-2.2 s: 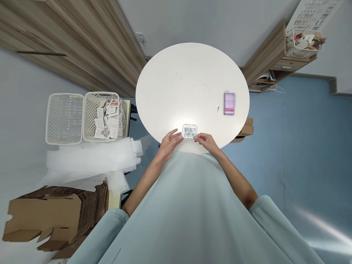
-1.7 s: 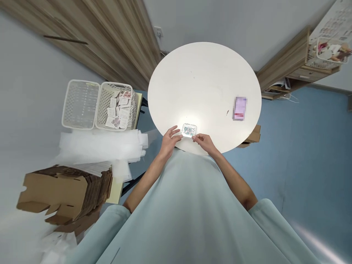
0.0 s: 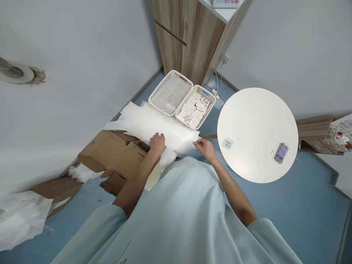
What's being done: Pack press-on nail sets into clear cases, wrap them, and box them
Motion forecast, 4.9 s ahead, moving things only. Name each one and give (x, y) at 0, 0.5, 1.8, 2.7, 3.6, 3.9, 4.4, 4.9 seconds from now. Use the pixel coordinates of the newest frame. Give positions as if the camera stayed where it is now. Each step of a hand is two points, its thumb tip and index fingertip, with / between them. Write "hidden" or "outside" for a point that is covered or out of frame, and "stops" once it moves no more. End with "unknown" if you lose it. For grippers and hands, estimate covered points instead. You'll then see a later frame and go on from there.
clear case of press-on nails: (228, 144) (228, 144) hidden (224, 142) (240, 151) stops
white foam wrapping sheet: (162, 128) (160, 130) (253, 142) (249, 148) (250, 149) (256, 148) (250, 142) (246, 144)
left hand: (165, 146)/(163, 139) (159, 141)/(160, 139) (249, 140)/(241, 136) (229, 147)/(230, 139) (241, 155)/(246, 148) (241, 155)/(246, 148) (246, 148)/(242, 149) (239, 147)/(238, 149)
right hand: (194, 142)/(195, 145) (160, 160)/(163, 150) (272, 152)/(267, 155) (259, 163)/(255, 166) (258, 163)/(255, 164) (261, 162)/(257, 162) (245, 156)/(242, 156) (248, 156)/(245, 155)

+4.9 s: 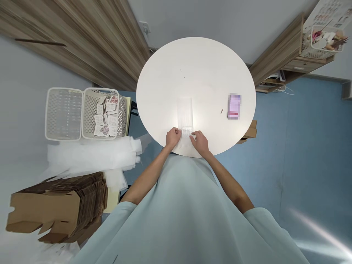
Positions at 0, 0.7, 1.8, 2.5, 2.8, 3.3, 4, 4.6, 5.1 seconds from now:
white foam wrapping sheet: (185, 123) (186, 125) (185, 119) (184, 118) (184, 117) (187, 130) (186, 125) (184, 127) (168, 132)
left hand: (180, 131)/(180, 133) (190, 138)/(189, 129) (186, 136)/(183, 125) (181, 127)/(177, 117) (185, 126)/(186, 118) (187, 146)/(186, 134) (182, 129)/(181, 130) (179, 132)/(177, 129) (165, 138)/(164, 131)
right hand: (191, 136)/(190, 135) (191, 133)/(191, 136) (194, 133)/(191, 129) (191, 125)/(192, 123) (189, 130)/(185, 121) (190, 145)/(190, 137) (192, 127)/(193, 126) (189, 133)/(188, 128) (168, 143)/(170, 137)

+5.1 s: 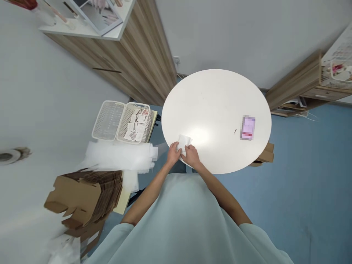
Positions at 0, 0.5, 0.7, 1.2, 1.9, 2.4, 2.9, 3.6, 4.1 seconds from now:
brown cardboard mailer box: (73, 199) (73, 199) (73, 199) (73, 199) (76, 201) (71, 202) outside (168, 146) (210, 138)
left hand: (180, 148)/(180, 142) (176, 150)/(177, 143) (169, 152)/(171, 146) (94, 185)/(99, 180) (96, 197)/(100, 193) (84, 202)/(94, 196) outside (172, 163)/(182, 160) (210, 157)/(217, 157)
right hand: (182, 154)/(185, 148) (178, 154)/(181, 150) (175, 153)/(179, 147) (119, 170)/(125, 162) (74, 197)/(76, 191) (100, 202)/(104, 198) unknown

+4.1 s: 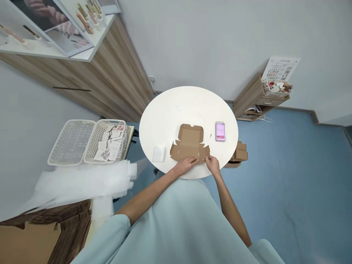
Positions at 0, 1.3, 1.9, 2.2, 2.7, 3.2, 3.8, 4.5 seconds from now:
left hand: (192, 163)/(198, 162) (174, 158)/(177, 152) (173, 153)/(173, 146) (176, 154)/(174, 153) (178, 155)/(177, 156) (177, 155)/(179, 155) (178, 155)/(179, 155) (170, 153)/(165, 151)
right hand: (206, 157)/(205, 161) (189, 164)/(196, 145) (190, 161)/(195, 144) (190, 162)/(195, 144) (190, 163)/(194, 145) (207, 159)/(206, 159) (199, 154)/(199, 156) (202, 154)/(204, 158)

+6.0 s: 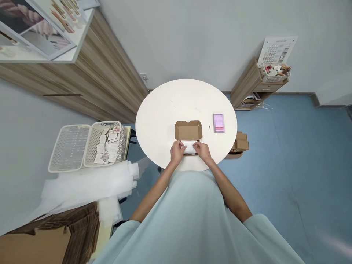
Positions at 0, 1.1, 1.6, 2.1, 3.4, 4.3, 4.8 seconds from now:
brown cardboard mailer box: (189, 138) (188, 139) (188, 136) (189, 141) (190, 146) (191, 149) (192, 151)
left hand: (185, 146)/(183, 145) (176, 137)/(172, 130) (178, 133)/(173, 124) (181, 145)/(178, 133) (180, 157)/(182, 151) (179, 148)/(180, 149) (181, 152)/(180, 149)
right hand: (195, 146)/(193, 145) (200, 133)/(201, 130) (197, 130)/(201, 122) (198, 145)/(198, 134) (201, 155)/(197, 151) (202, 146)/(201, 146) (202, 149)/(202, 146)

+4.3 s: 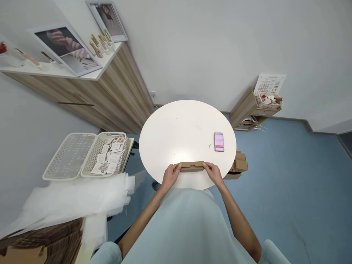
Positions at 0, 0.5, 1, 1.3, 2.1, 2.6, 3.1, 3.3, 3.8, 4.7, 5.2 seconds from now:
brown cardboard mailer box: (192, 166) (193, 168) (192, 170) (193, 176) (216, 207) (247, 189) (261, 170) (255, 165) (244, 161) stops
left hand: (180, 165)/(182, 165) (182, 169)/(181, 165) (183, 171)/(181, 168) (184, 180)/(181, 174) (204, 213)/(204, 207) (238, 195)/(234, 190) (254, 173)/(250, 171) (250, 169)/(247, 166) (239, 164)/(238, 163) (261, 167)/(259, 168) (264, 171)/(260, 168)
right hand: (204, 164)/(202, 164) (203, 167)/(203, 164) (204, 170)/(204, 166) (204, 180)/(205, 174) (228, 219)/(226, 211) (260, 198)/(254, 194) (270, 175)/(266, 174) (264, 169)/(261, 170) (250, 166)/(249, 166) (267, 167)/(263, 169) (270, 169)/(263, 168)

